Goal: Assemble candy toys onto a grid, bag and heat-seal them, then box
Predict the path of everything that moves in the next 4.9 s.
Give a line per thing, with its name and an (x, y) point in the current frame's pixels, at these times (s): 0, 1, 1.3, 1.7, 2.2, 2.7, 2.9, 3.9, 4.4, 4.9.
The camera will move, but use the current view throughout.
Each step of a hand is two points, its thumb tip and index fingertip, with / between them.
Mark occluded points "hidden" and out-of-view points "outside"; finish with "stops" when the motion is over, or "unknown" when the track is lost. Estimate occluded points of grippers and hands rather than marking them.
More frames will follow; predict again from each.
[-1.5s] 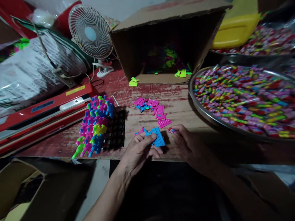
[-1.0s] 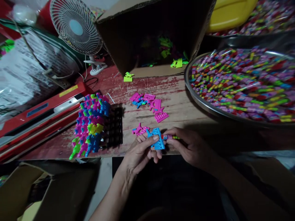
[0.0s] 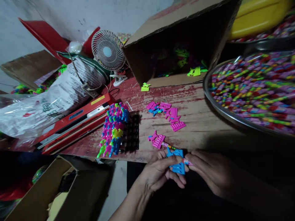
blue plastic toy: (176, 161) (155, 139) stops
pink plastic toy: (177, 125) (177, 125) (177, 125) (190, 125) (189, 121) (164, 130) (169, 132) (187, 139) (177, 146) (178, 151)
colorful candy tube: hidden hidden hidden hidden (205, 106) (178, 127) (190, 133) (202, 134) (190, 140) (195, 152)
left hand: (182, 159)/(184, 164) (176, 127)/(169, 122) (177, 126)/(174, 120) (191, 127)/(188, 119) (185, 122)/(185, 122) (171, 127)/(169, 129) (175, 128)/(173, 131) (186, 153)/(180, 124) (183, 141)/(183, 151) (189, 151)/(188, 154)
right hand: (192, 165)/(184, 167) (197, 138)/(187, 137) (247, 115)/(231, 112) (237, 90)/(230, 94) (195, 107)/(187, 103) (183, 136)/(179, 130) (191, 137)/(187, 130) (191, 140)/(198, 148) (193, 143)/(190, 144) (193, 152)/(189, 153)

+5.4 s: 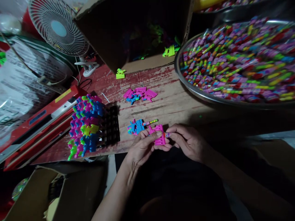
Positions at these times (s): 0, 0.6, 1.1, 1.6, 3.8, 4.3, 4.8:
pink plastic toy: (158, 135) (154, 135) (137, 111) stops
colorful candy tube: (168, 135) (175, 134) (147, 100) stops
neon yellow plastic toy: (120, 74) (120, 74) (120, 74) hidden (130, 106) (148, 115) (153, 124)
colorful candy tube: hidden hidden hidden hidden hidden (160, 105) (166, 119)
left hand: (165, 134)/(166, 137) (159, 122)/(160, 132) (125, 76)/(121, 77) (127, 71)/(123, 72) (132, 106)/(134, 109) (148, 111)/(151, 113) (155, 120)/(158, 123)
right hand: (170, 135)/(165, 137) (169, 128)/(167, 129) unknown

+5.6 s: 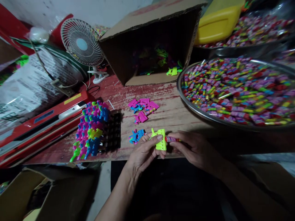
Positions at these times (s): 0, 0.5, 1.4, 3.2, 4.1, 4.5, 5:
neon yellow plastic toy: (159, 139) (161, 141) (156, 131) stops
pink plastic toy: (153, 106) (153, 106) (153, 106) (157, 122) (157, 132) (160, 138) (164, 142)
colorful candy tube: hidden hidden hidden hidden (166, 127) (169, 133) (178, 134)
left hand: (165, 137)/(166, 139) (172, 139)/(170, 141) (149, 115)/(148, 114) (153, 116)/(151, 113) (159, 129)/(158, 130) (164, 135)/(162, 137) (170, 138)/(170, 140)
right hand: (171, 142)/(167, 142) (174, 148)/(170, 150) (172, 119)/(165, 119) (191, 96)/(191, 100) (168, 125)/(167, 126) (170, 132)/(167, 134) (173, 135)/(172, 137)

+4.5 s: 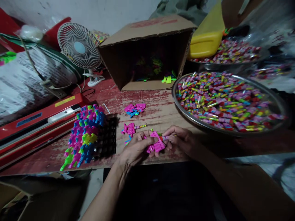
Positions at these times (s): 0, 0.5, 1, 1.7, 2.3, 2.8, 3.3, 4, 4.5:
pink plastic toy: (156, 143) (161, 147) (162, 149) (140, 135) hidden hidden hidden hidden hidden
colorful candy tube: (165, 138) (174, 140) (176, 141) (150, 131) hidden hidden hidden hidden hidden
pink plastic toy: (141, 106) (141, 106) (141, 106) (141, 106) (144, 107) (150, 120) (146, 122) (146, 130) (152, 135)
colorful candy tube: hidden hidden hidden hidden hidden hidden hidden (163, 127) (167, 134)
left hand: (161, 140)/(159, 143) (167, 143)/(167, 146) (168, 147)/(164, 147) (143, 127)/(142, 131) (133, 122)/(136, 121) (154, 114)/(154, 120) (146, 115)/(150, 121) (151, 128)/(151, 137) (157, 130)/(157, 140)
right hand: (167, 138)/(164, 139) (170, 141)/(168, 142) (172, 144)/(170, 145) (158, 116)/(155, 117) (147, 106)/(145, 108) (168, 113)/(164, 113) unknown

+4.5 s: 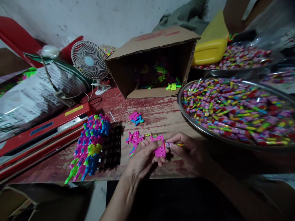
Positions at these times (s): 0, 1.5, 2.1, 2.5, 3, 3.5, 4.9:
pink plastic toy: (159, 146) (144, 141) hidden hidden hidden hidden hidden
colorful candy tube: (174, 145) (153, 134) stops
blue plastic toy: (138, 121) (139, 120) (154, 125) (156, 123) (157, 126) hidden (160, 142)
left hand: (164, 141)/(163, 152) (141, 136)/(140, 129) (140, 128)/(142, 123) (137, 131)/(140, 126) (145, 127)/(144, 114) (159, 125)/(161, 121) (163, 140)/(164, 143)
right hand: (171, 145)/(168, 145) (142, 122)/(140, 119) (163, 120)/(159, 120) (162, 125)/(156, 122) (162, 119)/(160, 122) (183, 109)/(180, 112) (173, 143)/(167, 139)

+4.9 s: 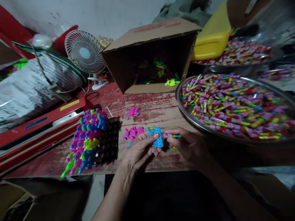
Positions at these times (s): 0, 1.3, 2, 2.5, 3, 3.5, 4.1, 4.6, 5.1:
blue plastic toy: (156, 137) (165, 146) (167, 147) (168, 148) (169, 147) (171, 148) stops
colorful candy tube: (171, 136) (181, 146) (182, 148) (184, 150) (185, 148) (187, 150) stops
left hand: (160, 134)/(161, 138) (168, 144)/(171, 148) (171, 145)/(174, 148) (173, 147)/(176, 151) (174, 145)/(177, 149) (180, 148)/(179, 150) (180, 147)/(178, 148) (180, 150)/(177, 150) (179, 148)/(179, 152)
right hand: (169, 138)/(164, 134) (178, 150)/(174, 148) (180, 150)/(177, 149) (181, 151)/(178, 150) (182, 151)/(179, 149) (183, 150)/(180, 150) (183, 146)/(179, 146) (183, 151)/(179, 149) (183, 149)/(180, 148)

